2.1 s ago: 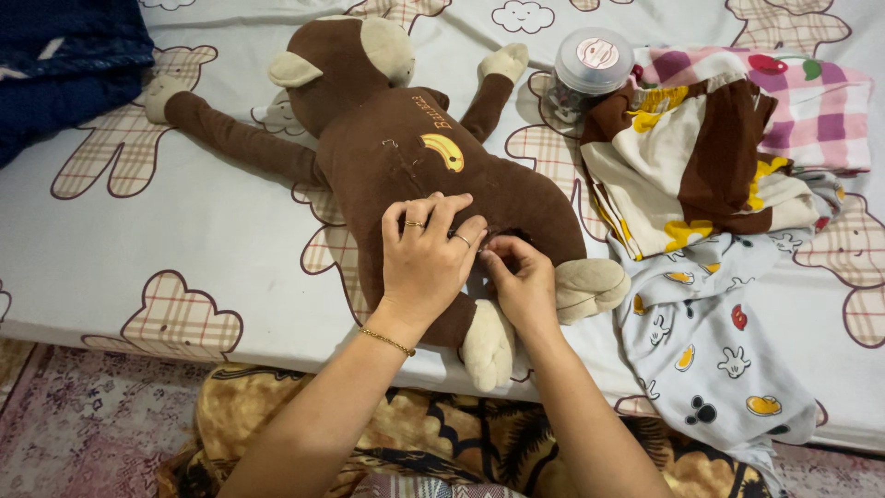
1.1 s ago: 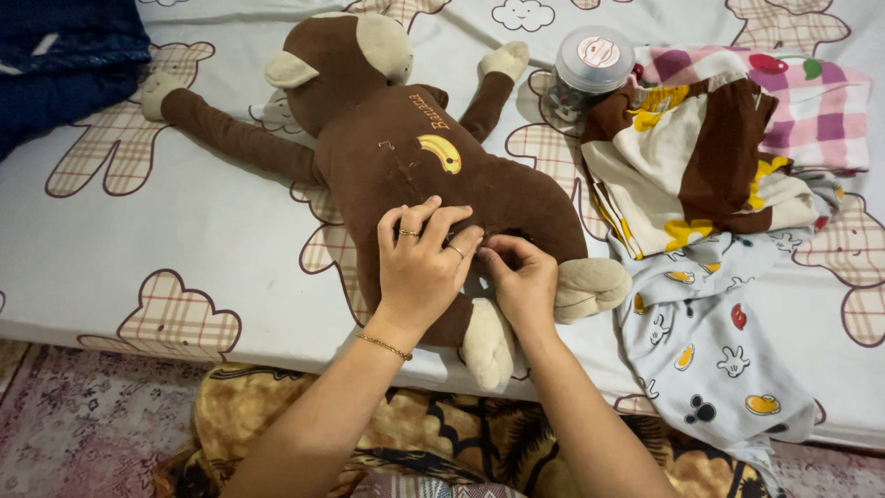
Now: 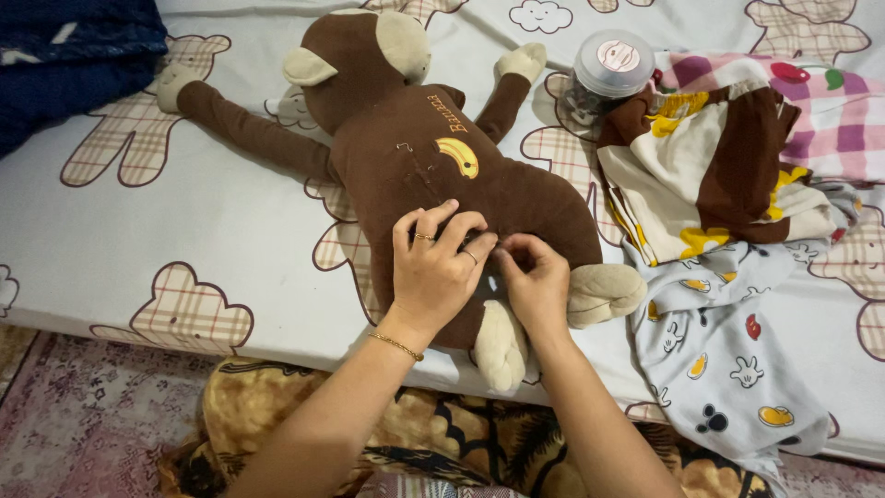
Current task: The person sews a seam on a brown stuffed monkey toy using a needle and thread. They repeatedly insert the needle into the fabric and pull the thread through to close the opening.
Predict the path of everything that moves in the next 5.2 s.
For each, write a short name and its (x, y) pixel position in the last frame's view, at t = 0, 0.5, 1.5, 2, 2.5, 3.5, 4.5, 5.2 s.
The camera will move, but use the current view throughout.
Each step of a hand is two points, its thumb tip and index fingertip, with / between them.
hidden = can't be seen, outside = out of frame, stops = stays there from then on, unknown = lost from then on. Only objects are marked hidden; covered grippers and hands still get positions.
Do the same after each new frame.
sewing needle with thread: (498, 245) (498, 245) (516, 236) (526, 231) (581, 232) (685, 233) (498, 261) (492, 256)
right hand: (497, 253)/(501, 246) (498, 250)/(505, 243) (755, 168)/(749, 180) (529, 249)/(533, 229) (679, 238)/(676, 260) (691, 255)/(688, 239) (516, 277)/(503, 258) (497, 266)/(492, 257)

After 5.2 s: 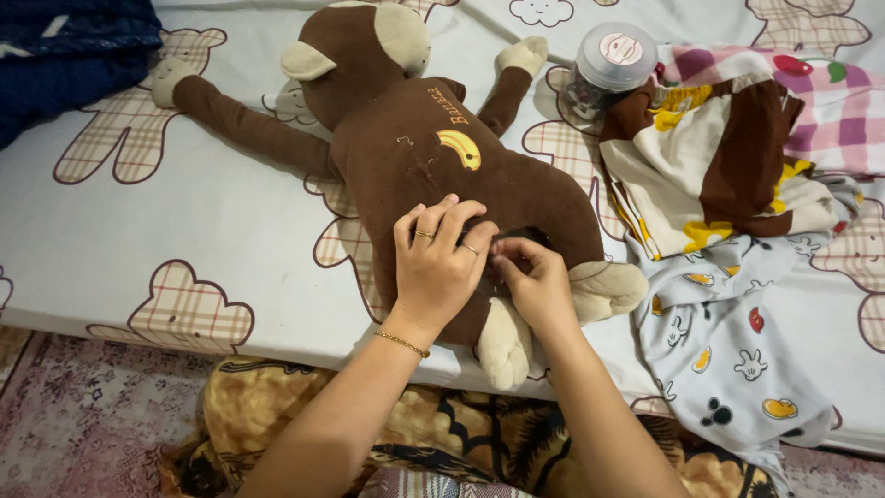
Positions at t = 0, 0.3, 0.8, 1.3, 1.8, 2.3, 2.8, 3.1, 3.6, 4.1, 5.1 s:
sewing needle with thread: (492, 249) (492, 248) (494, 244) (502, 238) (524, 220) (558, 244) (562, 225) hidden hidden hidden (493, 252)
left hand: (482, 237)/(488, 229) (483, 238)/(487, 229) (483, 236)/(489, 232) (483, 240)/(487, 236) (481, 236)/(478, 243) (481, 236)/(477, 243) (482, 239)/(476, 248) (482, 238)/(477, 248) (486, 240)/(478, 248) (479, 239)/(482, 240) (481, 239)/(483, 237)
right hand: (497, 259)/(492, 251) (496, 256)/(492, 248) (498, 252)/(499, 242) (499, 239)/(514, 225) (545, 216)/(543, 209) (566, 255)/(571, 238) (582, 236)/(578, 245) (687, 247)/(675, 254) (850, 350)/(831, 381) (733, 286)/(720, 242) (507, 266)/(497, 250)

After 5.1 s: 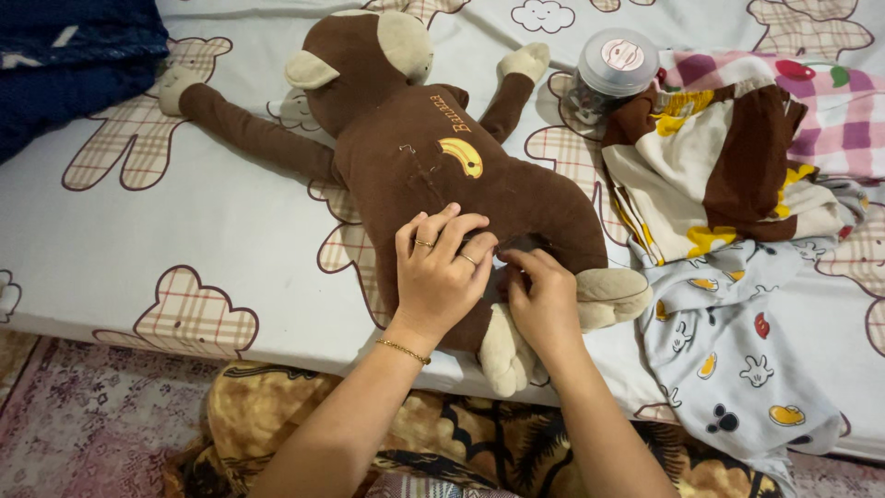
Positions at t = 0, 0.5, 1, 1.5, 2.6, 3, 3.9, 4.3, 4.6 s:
sewing needle with thread: (498, 256) (498, 255) (497, 253) (501, 250) (699, 245) (536, 249) hidden hidden (532, 275)
right hand: (512, 270)/(502, 254) (502, 264)/(498, 254) (500, 262)/(500, 251) (504, 255)/(518, 241) (697, 252)/(701, 244) (540, 268)/(547, 246) (770, 323)/(797, 370) (698, 285)/(730, 258) (559, 286)/(542, 274)

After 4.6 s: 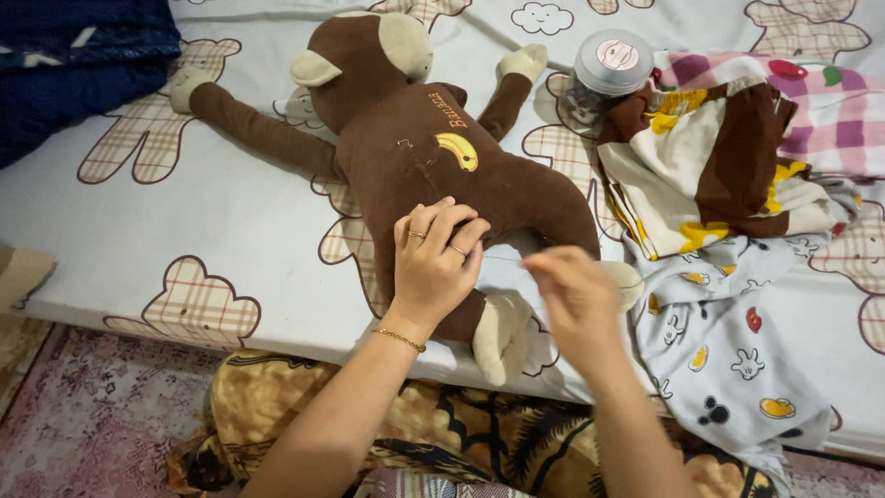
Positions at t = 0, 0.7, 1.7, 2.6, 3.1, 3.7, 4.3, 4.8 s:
sewing needle with thread: (524, 264) (491, 249) (488, 252) (485, 247) (485, 248) (488, 244) (497, 281) (501, 218)
left hand: (474, 238)/(483, 226) (476, 234)/(480, 230) (475, 234)/(479, 231) (473, 239)/(478, 235) (476, 236)/(479, 233) (474, 241)/(478, 239) (472, 241)/(469, 248) (467, 244)/(470, 247)
right hand: (551, 275)/(534, 263) (502, 262)/(496, 245) (499, 263)/(491, 250) (490, 256)/(484, 249) (490, 256)/(484, 249) (489, 250)/(500, 237) (500, 286)/(506, 285) (505, 210)/(507, 208)

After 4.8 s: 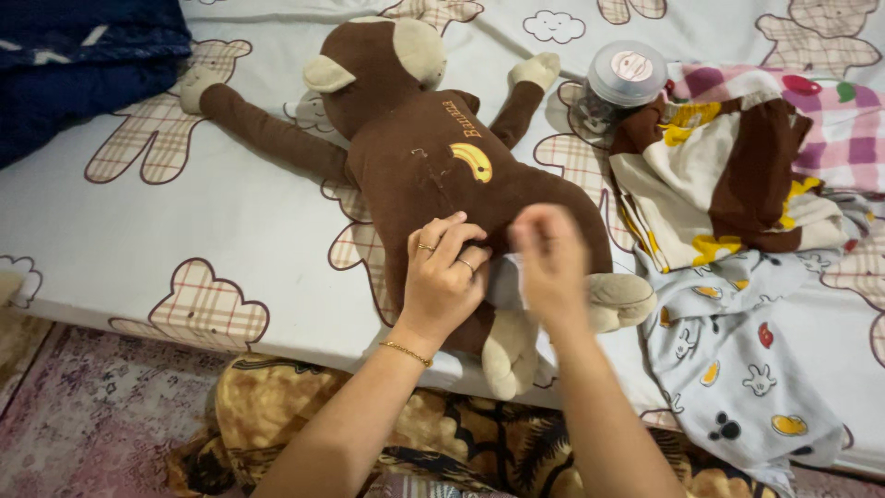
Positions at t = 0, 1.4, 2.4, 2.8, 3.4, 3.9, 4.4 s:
sewing needle with thread: (514, 230) hidden hidden (529, 277) (501, 266) (497, 263) (498, 259)
right hand: (520, 222)/(521, 220) (636, 241)/(630, 268) (728, 262)/(703, 250) (552, 293)/(537, 277) (511, 277)/(505, 262) (508, 273)/(502, 261) (503, 266)/(502, 253)

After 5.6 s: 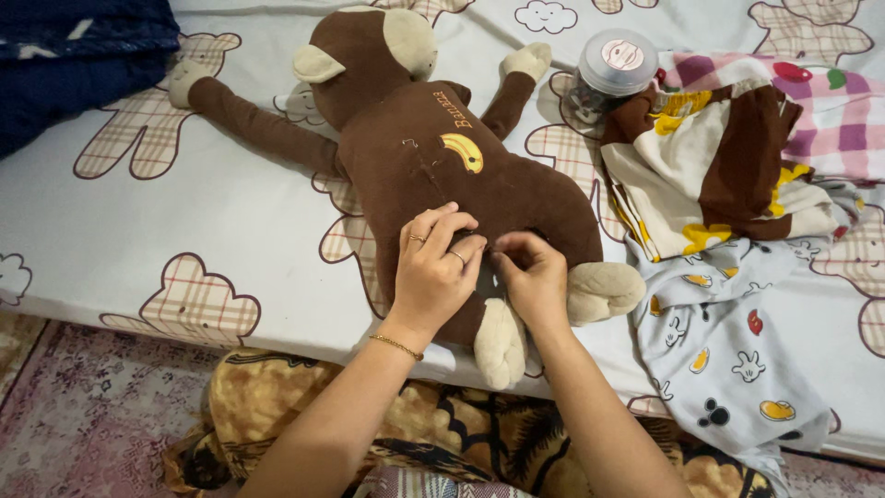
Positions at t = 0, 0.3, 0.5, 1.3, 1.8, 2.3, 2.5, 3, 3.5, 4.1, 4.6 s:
sewing needle with thread: (492, 250) (492, 248) (493, 244) (545, 229) (696, 270) (533, 252) (521, 237) (595, 304) (683, 263) (494, 266) (488, 262)
right hand: (496, 257)/(499, 245) (495, 254)/(506, 241) (494, 247)/(501, 236) (578, 229)/(574, 223) (691, 274)/(702, 261) (520, 254)/(525, 268) (569, 245)/(563, 262) (599, 310)/(593, 335) (697, 272)/(678, 258) (507, 278)/(498, 265) (501, 273)/(493, 262)

